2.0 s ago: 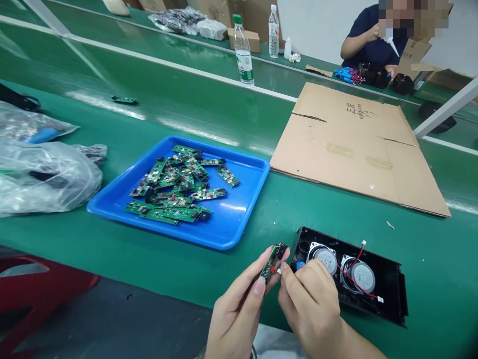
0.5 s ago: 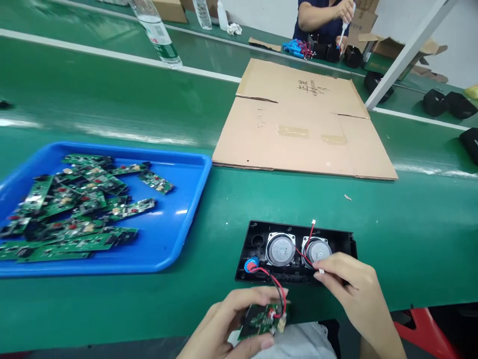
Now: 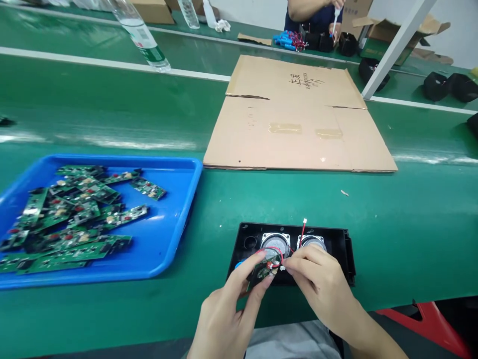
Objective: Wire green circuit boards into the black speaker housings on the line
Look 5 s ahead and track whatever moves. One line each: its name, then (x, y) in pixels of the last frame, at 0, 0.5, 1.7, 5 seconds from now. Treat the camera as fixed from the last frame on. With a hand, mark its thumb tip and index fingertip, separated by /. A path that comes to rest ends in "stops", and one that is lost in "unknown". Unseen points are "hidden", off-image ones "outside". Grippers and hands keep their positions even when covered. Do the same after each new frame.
black speaker housing: (293, 254) (293, 254) (293, 254) (285, 270)
green circuit board: (264, 270) (276, 272) (272, 270) (275, 326)
left hand: (266, 278)/(268, 255) (267, 279)/(282, 259) (275, 276)/(265, 265) (202, 315)/(195, 276)
right hand: (290, 266)/(279, 273) (288, 266)/(285, 280) (300, 263)/(290, 267) (307, 297)/(316, 257)

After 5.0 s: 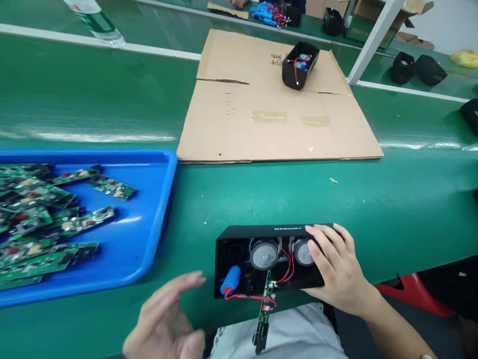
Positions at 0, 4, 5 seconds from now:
black speaker housing: (273, 259) (423, 189) (423, 189)
green circuit board: (265, 312) (444, 185) (444, 185)
black speaker housing: (300, 65) (281, 231) (282, 234)
left hand: (188, 312)/(177, 275) (229, 265)/(231, 240) outside
right hand: (296, 281)/(302, 244) (332, 231)/(332, 215) (255, 220)/(250, 216)

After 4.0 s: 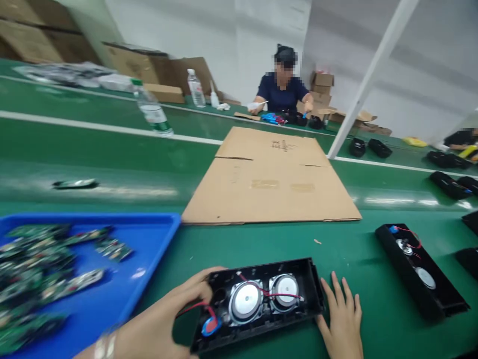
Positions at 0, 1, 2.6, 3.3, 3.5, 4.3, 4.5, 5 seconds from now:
green circuit board: hidden hidden (166, 301) (156, 346) (161, 340) (190, 350) (191, 355) outside
left hand: outside/(204, 318) (29, 205)/(45, 206) (174, 329)/(183, 300) (166, 351)/(160, 333) (166, 351)/(161, 327) outside/(200, 330) outside/(186, 356) unknown
right hand: (320, 304)/(320, 281) (233, 292)/(228, 287) (232, 309)/(226, 311) (223, 325)/(212, 336) (216, 332)/(206, 347) (208, 349)/outside outside (253, 335)/(242, 340)

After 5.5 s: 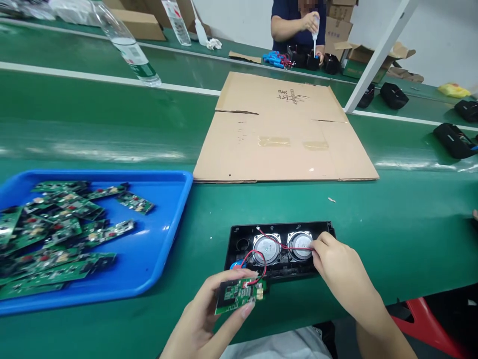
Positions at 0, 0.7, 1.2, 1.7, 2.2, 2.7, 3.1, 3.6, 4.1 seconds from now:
green circuit board: (241, 293) (252, 262) (252, 264) (257, 261) (264, 261) (266, 268) (255, 268) (259, 259) (261, 257)
left hand: (247, 296)/(246, 275) (257, 269)/(258, 249) (258, 268)/(261, 249) (259, 269)/(261, 242) (262, 269)/(273, 243) (262, 271)/(280, 253) (256, 275)/(260, 255) (261, 267)/(261, 247) (263, 264)/(263, 237)
right hand: (316, 250)/(313, 257) (280, 252)/(274, 245) (279, 251)/(277, 249) (282, 257)/(276, 264) (277, 260)/(270, 267) (277, 257)/(271, 262) (276, 243)/(269, 240) (283, 250)/(280, 256) (280, 255)/(274, 262)

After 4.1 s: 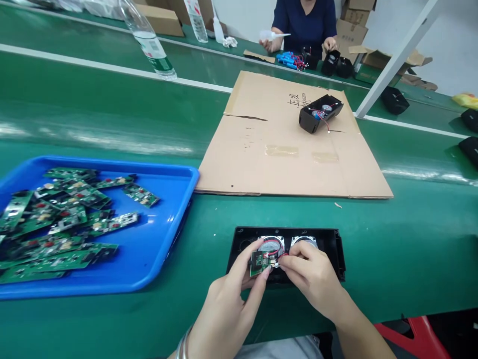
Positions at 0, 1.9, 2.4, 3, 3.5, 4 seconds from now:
black speaker housing: (286, 255) (304, 248) (438, 238) (428, 230) stops
green circuit board: (264, 262) (285, 260) (434, 226) (438, 225) stops
black speaker housing: (320, 113) (320, 113) (320, 113) (320, 113) (320, 113) (324, 101)
flattened cardboard box: (293, 137) (293, 137) (293, 137) (293, 135) (288, 126) (294, 123)
right hand: (284, 263)/(276, 269) (315, 288)/(327, 231) (425, 251)/(462, 248) (335, 191)/(340, 178) (337, 169)/(339, 164) (303, 114)/(307, 111)

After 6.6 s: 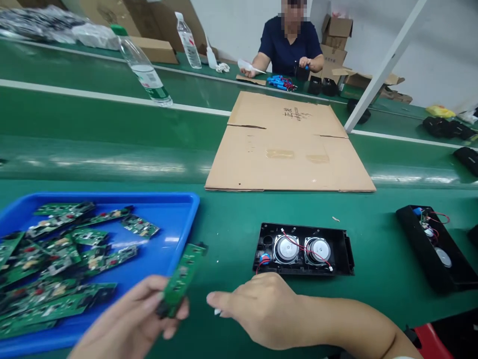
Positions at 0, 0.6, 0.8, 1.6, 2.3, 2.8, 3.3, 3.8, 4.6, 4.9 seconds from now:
green circuit board: (181, 280) (228, 285) (233, 287) (223, 293) (224, 293) (225, 302) (218, 300) (275, 304) (291, 264) (287, 265)
left hand: (175, 284)/(185, 296) (233, 315)/(239, 270) (234, 297)/(233, 280) (231, 295)/(233, 277) (236, 295)/(237, 284) (232, 308)/(234, 295) (222, 302)/(224, 291) (269, 314)/(270, 298) (294, 272)/(289, 257) (291, 269)/(286, 252)
right hand: (228, 309)/(209, 311) (244, 286)/(238, 297) (246, 281)/(237, 287) (241, 285)/(238, 297) (242, 287)/(241, 297) (241, 291)/(237, 298) (265, 266)/(260, 262) (321, 256)/(313, 267) (303, 262)/(299, 273) (304, 261)/(300, 274)

